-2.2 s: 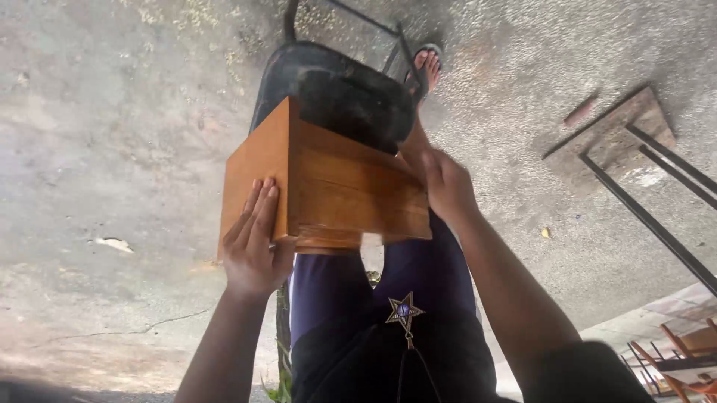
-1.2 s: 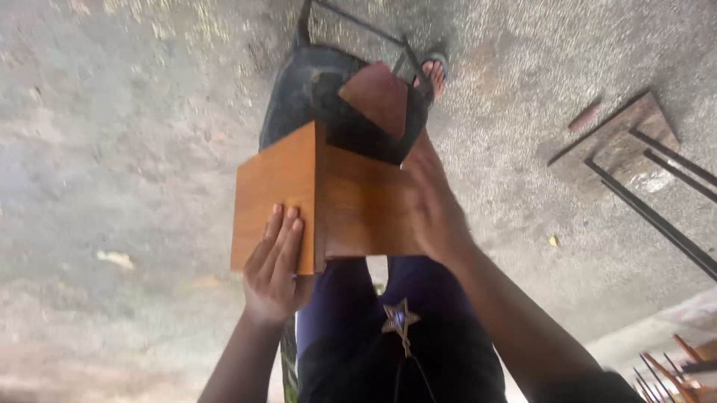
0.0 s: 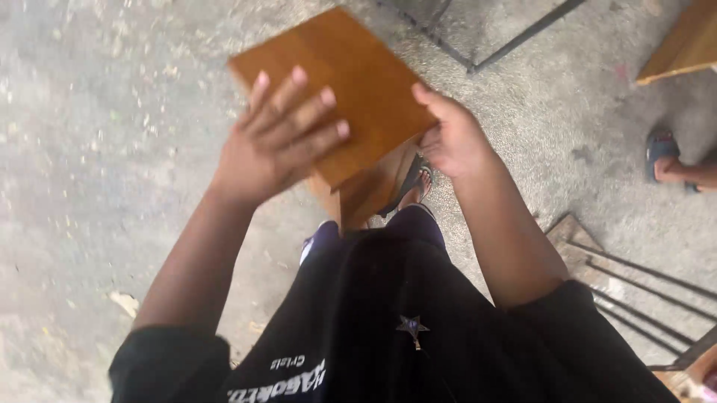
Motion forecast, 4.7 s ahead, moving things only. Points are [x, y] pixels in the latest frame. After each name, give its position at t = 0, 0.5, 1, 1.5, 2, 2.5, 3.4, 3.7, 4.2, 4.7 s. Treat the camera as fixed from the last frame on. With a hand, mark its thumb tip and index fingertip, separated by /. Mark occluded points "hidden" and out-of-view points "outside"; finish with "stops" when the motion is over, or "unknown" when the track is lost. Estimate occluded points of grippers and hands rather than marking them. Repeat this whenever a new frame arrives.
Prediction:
wooden drawer: [342, 118] [310, 127] [315, 184] [342, 187] [373, 163] [369, 155] stops
folded reddish-brown sandpaper: hidden hidden [397, 145] [405, 145] [454, 188] [410, 160] [416, 172] [409, 113] [413, 126] [407, 121]
left hand: [332, 156]/[342, 124] [275, 154]/[286, 165] [298, 186]/[292, 205] [318, 185]/[314, 194] [342, 168]/[350, 179] [355, 165]/[325, 158] [365, 145]/[353, 120] stops
right hand: [412, 80]/[407, 85] [371, 156]/[365, 145] [398, 161]/[403, 163] [405, 149]/[411, 150] [451, 186]/[457, 189] [402, 168]/[391, 144] [393, 173]/[395, 153] [390, 128]/[388, 106] [392, 140]/[390, 120] [381, 135]/[380, 113]

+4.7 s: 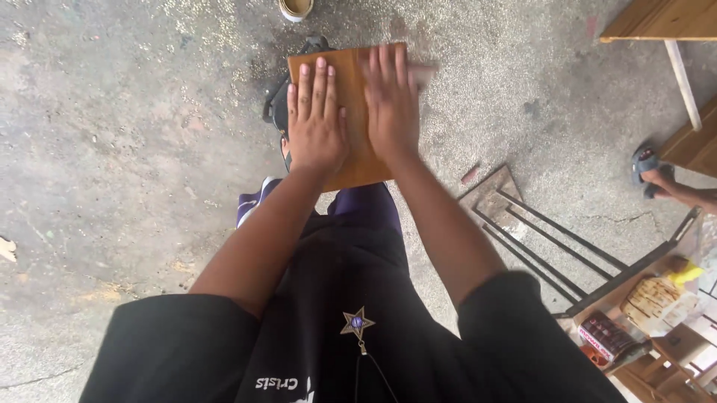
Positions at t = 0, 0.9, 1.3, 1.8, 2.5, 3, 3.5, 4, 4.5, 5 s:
folded reddish-brown sandpaper: [397, 74] [371, 66] [383, 159] [383, 67] [392, 147] [406, 139] [400, 193] [329, 192] [329, 172] [328, 93]
left hand: [342, 110]/[328, 70] [347, 117]/[316, 72] [349, 116]/[318, 71] [340, 112]/[316, 69] [340, 107]/[316, 66] [388, 168]/[386, 155] [422, 244]/[401, 201] [326, 198]/[328, 183] [353, 185]/[351, 156] [361, 103]/[345, 70]
right hand: [367, 97]/[369, 64] [341, 98]/[341, 65] [348, 175]/[346, 149] [355, 88]/[360, 57] [369, 166]/[364, 137] [429, 121]/[407, 106] [395, 161]/[389, 160] [387, 137]/[403, 110] [385, 132]/[398, 106] [388, 135]/[397, 103]

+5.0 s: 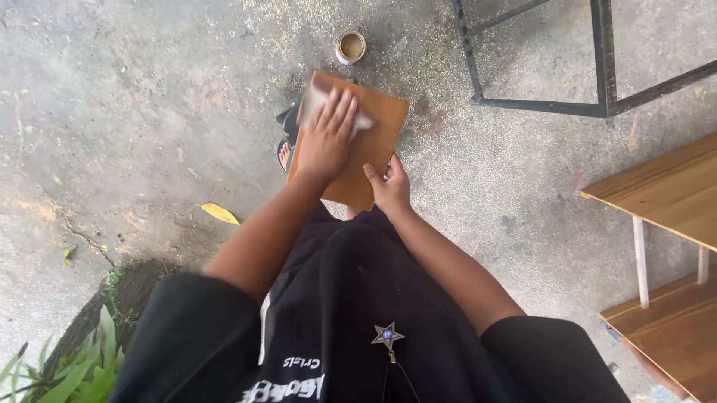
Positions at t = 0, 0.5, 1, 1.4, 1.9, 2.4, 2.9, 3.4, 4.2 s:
folded reddish-brown sandpaper: [332, 110] [343, 123] [331, 130] [309, 147] [295, 188] [294, 187] [317, 175] [334, 164] [336, 122]
left hand: [355, 130]/[353, 99] [366, 141]/[367, 113] [351, 141]/[348, 114] [334, 159]/[326, 132] [317, 197]/[311, 171] [320, 197]/[313, 173] [341, 189]/[334, 165] [352, 184]/[354, 159] [350, 145]/[353, 113]
right hand: [367, 167]/[386, 147] [367, 165]/[392, 143] [366, 169]/[390, 148] [368, 167]/[390, 145] [368, 167]/[391, 144] [368, 168]/[392, 146] [367, 165]/[389, 143] [368, 163]/[387, 143] [380, 153]/[389, 136]

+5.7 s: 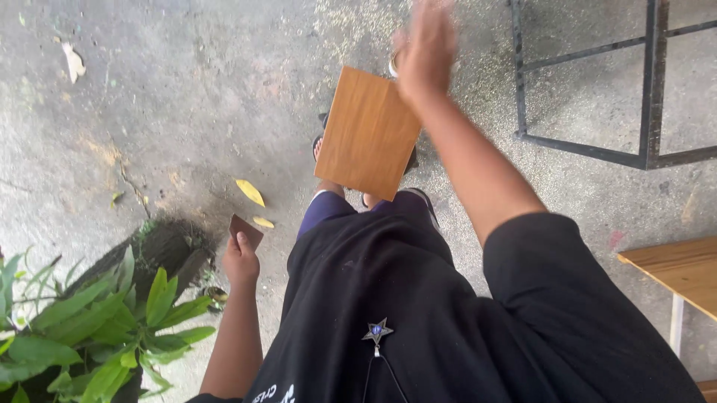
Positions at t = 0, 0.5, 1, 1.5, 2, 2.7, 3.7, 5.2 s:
wooden drawer: [369, 134] [369, 134] [369, 134] [369, 134] [382, 157] [389, 160] [371, 139] [400, 154]
folded reddish-brown sandpaper: [245, 233] [252, 178] [342, 193] [347, 279] [337, 298] [323, 298] [276, 262] [266, 238]
left hand: [240, 235]/[242, 236] [232, 178]/[236, 177] [332, 185]/[329, 177] [316, 237]/[317, 224] [379, 191]/[406, 172] [352, 200]/[384, 200] [422, 112]/[423, 99] [328, 152]/[343, 146]
right hand: [401, 42]/[418, 11] [536, 54]/[553, 52] [335, 204]/[349, 186] [355, 274]/[357, 279] [344, 298]/[344, 300] [332, 304]/[330, 305] [276, 263]/[276, 267] [261, 230]/[261, 234]

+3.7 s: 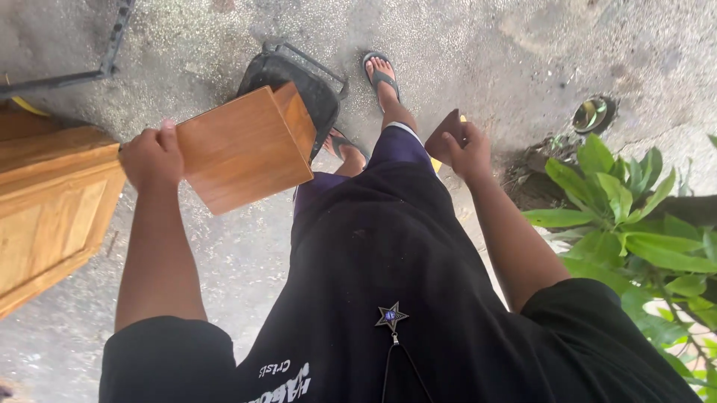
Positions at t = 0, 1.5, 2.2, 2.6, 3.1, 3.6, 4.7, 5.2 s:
wooden drawer: [247, 146] [217, 120] [245, 112] [238, 120] [238, 120] [238, 120] [258, 139] [256, 143]
folded reddish-brown sandpaper: [446, 137] [433, 156] [416, 147] [307, 168] [332, 193] [340, 145] [297, 108] [301, 115]
left hand: [175, 127]/[167, 135] [281, 181]/[267, 171] [273, 177]/[270, 173] [298, 187]/[292, 165] [327, 197]/[327, 189] [300, 173]/[284, 170] [270, 175]/[281, 172] [270, 176]/[281, 173]
right hand: [446, 137]/[454, 132] [423, 168]/[435, 160] [401, 154]/[419, 153] [314, 194]/[318, 166] [333, 180]/[310, 165] [337, 154]/[356, 159] [301, 121]/[285, 126] [307, 133]/[292, 133]

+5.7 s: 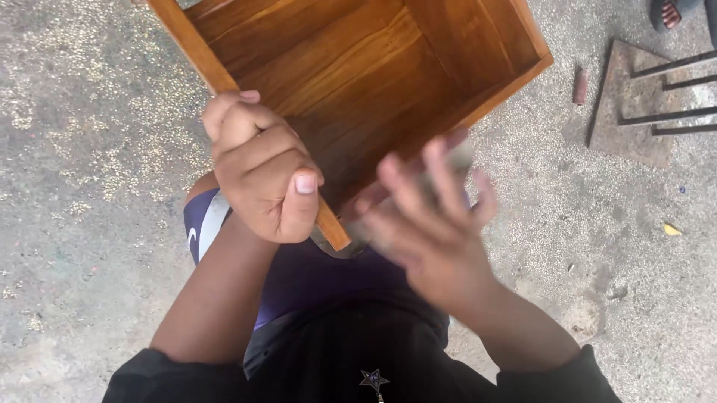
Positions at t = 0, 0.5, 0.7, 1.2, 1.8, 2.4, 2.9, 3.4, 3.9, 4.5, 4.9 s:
wooden drawer: [358, 78] [353, 75] [360, 82] [356, 86] [335, 87] [351, 74] [356, 77] [366, 86] [359, 77] [340, 75] [343, 94]
folded reddish-brown sandpaper: [412, 182] [429, 164] [458, 153] [471, 147] [561, 76] [576, 54] [584, 65] [537, 135] [344, 216] [228, 101] [150, 42]
left hand: [314, 166]/[316, 190] [310, 166]/[313, 187] [315, 168]/[318, 185] [316, 171]/[322, 189] [311, 171]/[320, 186] [302, 175]/[319, 188] [301, 172]/[318, 190] [259, 190]/[275, 91] [164, 34]/outside [152, 34]/outside [156, 29]/outside
right hand: [383, 201]/[363, 180] [416, 182]/[392, 164] [439, 159]/[421, 143] [461, 148]/[427, 145] [537, 94]/[508, 75] [546, 80]/[523, 61] [551, 85]/[530, 64] [525, 158]/[531, 132] [308, 274]/[293, 214] [211, 138]/[188, 61] [175, 100]/[159, 32]

